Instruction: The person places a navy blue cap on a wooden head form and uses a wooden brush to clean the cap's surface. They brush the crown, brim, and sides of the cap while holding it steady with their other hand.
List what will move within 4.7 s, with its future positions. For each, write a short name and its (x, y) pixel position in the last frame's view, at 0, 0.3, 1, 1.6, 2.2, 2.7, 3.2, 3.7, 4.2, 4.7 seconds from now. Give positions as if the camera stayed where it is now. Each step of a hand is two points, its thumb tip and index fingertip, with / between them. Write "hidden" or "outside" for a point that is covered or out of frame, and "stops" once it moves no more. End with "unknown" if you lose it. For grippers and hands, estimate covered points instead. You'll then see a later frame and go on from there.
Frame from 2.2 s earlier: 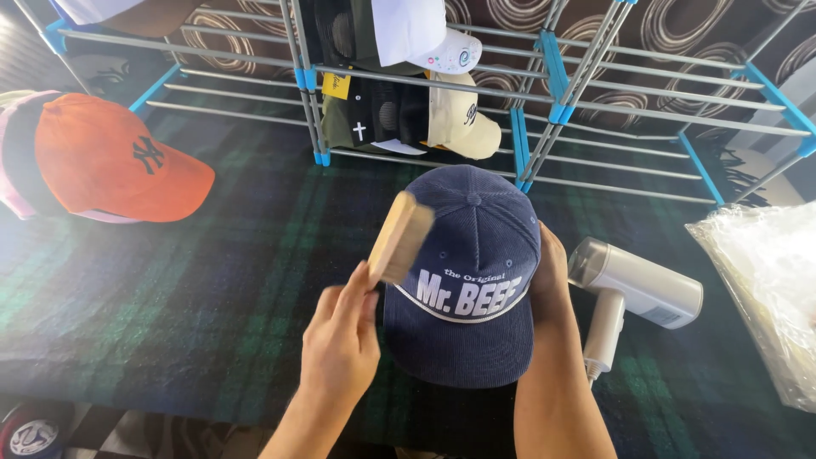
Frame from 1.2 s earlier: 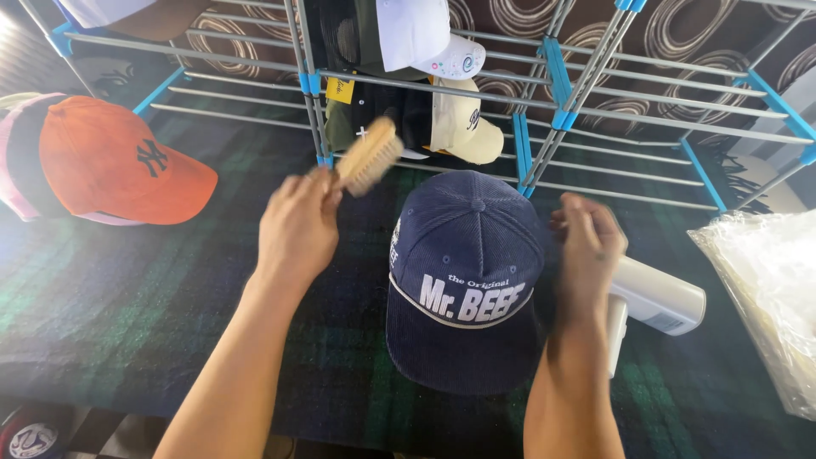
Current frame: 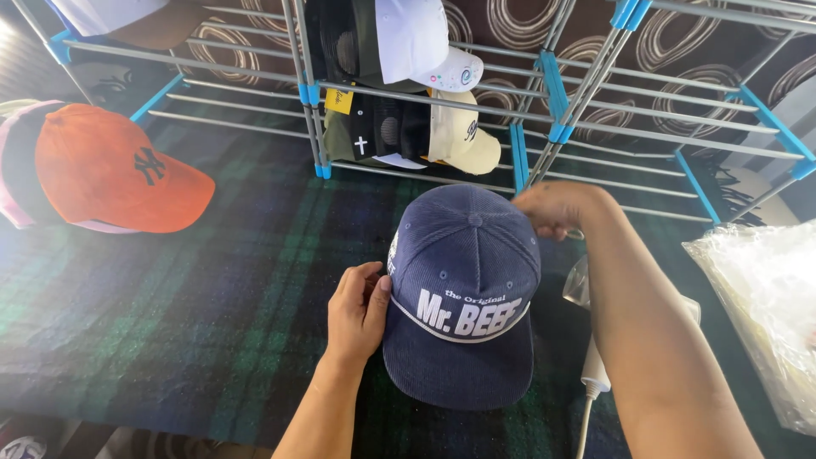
wooden brush: (468, 182) (493, 184) (550, 245) (558, 290) (593, 268) (543, 290) (582, 256) (537, 223) (542, 247) (547, 270)
left hand: (385, 277)/(381, 263) (381, 278)/(378, 263) (376, 283)/(374, 272) (380, 288)/(381, 284) (379, 286)/(384, 284) (380, 285)/(384, 286) (379, 286)/(385, 287) (377, 278)/(387, 279) (375, 277)/(383, 282) (364, 275)/(372, 280)
right hand: (507, 217)/(516, 231) (543, 195)/(539, 185) (563, 290)/(558, 261) (568, 341)/(561, 306) (601, 326)/(601, 300) (569, 303)/(561, 294) (594, 315)/(595, 290) (570, 231)/(561, 226) (543, 235)/(532, 245) (571, 248)/(563, 241)

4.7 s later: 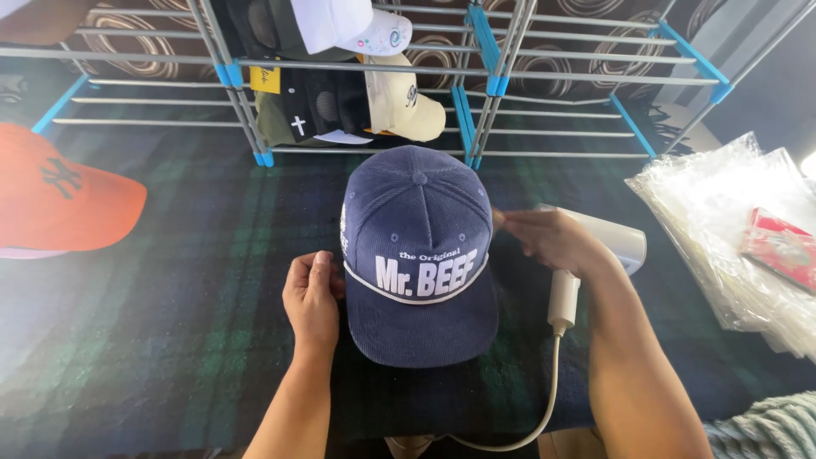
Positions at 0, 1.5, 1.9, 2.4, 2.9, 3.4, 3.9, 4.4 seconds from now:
wooden brush: (497, 219) (461, 170) (433, 170) (386, 222) (459, 265) (395, 225) (352, 311) (385, 318)
left hand: (317, 255)/(327, 258) (326, 258)/(336, 266) (339, 262)/(340, 261) stops
right hand: (516, 193)/(509, 189) (507, 238)/(500, 219) (488, 220)/(465, 181) (457, 258)/(429, 234) (530, 285)/(507, 262) (467, 281)/(436, 252) (436, 327)/(378, 317) (459, 326)/(418, 318)

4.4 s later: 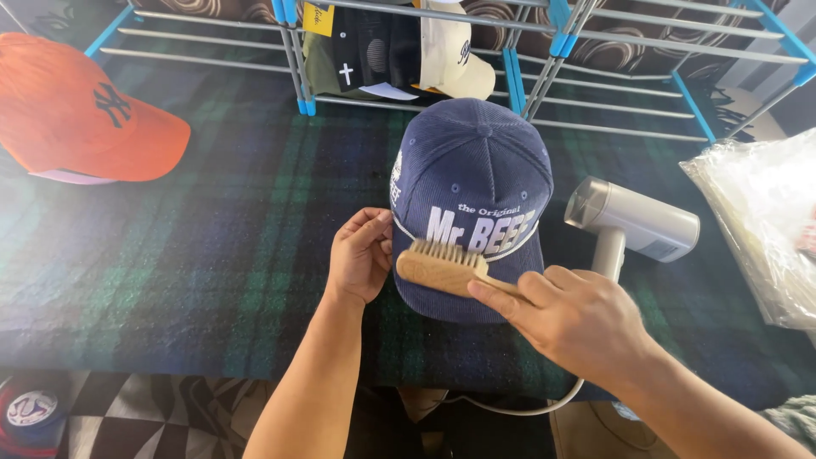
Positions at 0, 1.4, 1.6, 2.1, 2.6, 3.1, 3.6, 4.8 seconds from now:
wooden brush: (442, 269) (440, 267) (487, 237) (511, 251) (516, 267) (514, 256) (550, 256) (596, 210)
right hand: (516, 285)/(478, 272) (513, 288)/(477, 269) (552, 265)/(528, 251) (571, 278)/(557, 265) (571, 284)/(557, 260) (560, 275)/(560, 245) (589, 287)/(586, 256) (623, 235)/(620, 209)

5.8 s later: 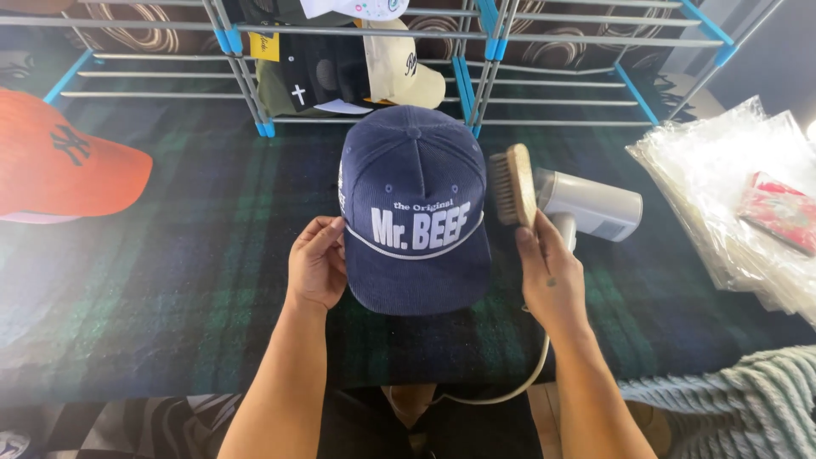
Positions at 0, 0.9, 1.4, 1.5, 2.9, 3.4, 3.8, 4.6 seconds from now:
wooden brush: (514, 187) (440, 154) (376, 176) (404, 142) (385, 258) (433, 257) (406, 247) (454, 234)
right hand: (516, 226)/(526, 200) (484, 212)/(485, 162) (440, 211)/(430, 156) (457, 205)/(441, 145) (474, 261)/(418, 248) (499, 258)/(485, 243) (494, 243)/(448, 236) (506, 253)/(500, 242)

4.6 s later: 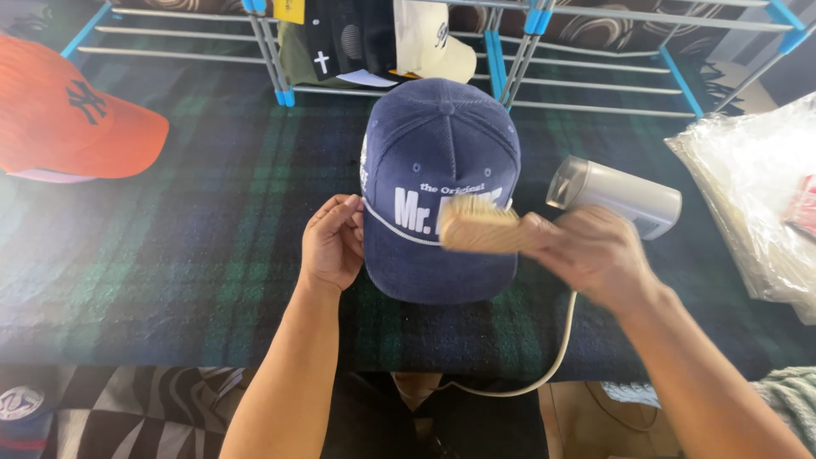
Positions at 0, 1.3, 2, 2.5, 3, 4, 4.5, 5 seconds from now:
wooden brush: (482, 226) (541, 256) (527, 248) (386, 236) (383, 225) (531, 235) (555, 287) (560, 189)
left hand: (351, 199)/(360, 206) (360, 200)/(358, 212) (372, 291)/(393, 283) (348, 292)/(380, 272) (303, 298)/(369, 282) (341, 268)/(352, 251) (373, 224)/(370, 245) (388, 235)/(380, 243)
right hand: (536, 249)/(531, 237) (578, 296)/(578, 254) (569, 304)/(567, 259) (449, 264)/(424, 227) (444, 266)/(417, 224) (571, 291)/(563, 255) (608, 330)/(604, 281) (525, 239)/(531, 233)

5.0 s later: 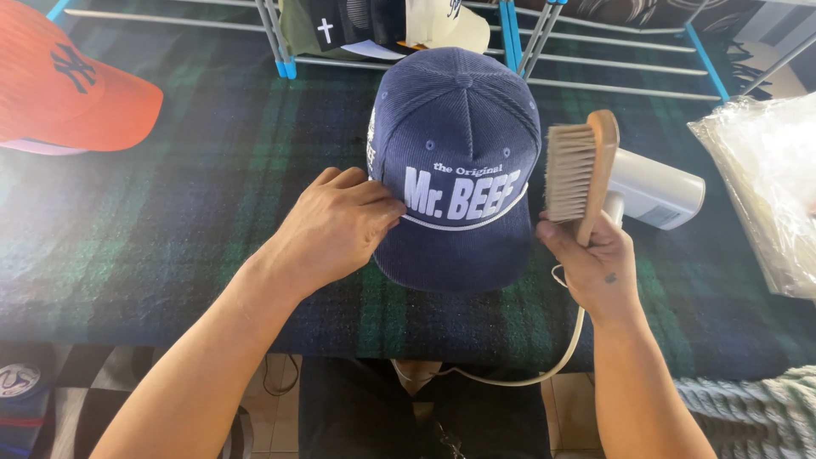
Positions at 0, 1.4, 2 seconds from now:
wooden brush: (584, 170) (497, 188) (444, 250)
left hand: (397, 215)/(389, 224) (392, 197)/(394, 208) (402, 192)/(358, 195)
right hand: (543, 223)/(550, 217) (506, 232)/(526, 223) (518, 289)/(490, 243)

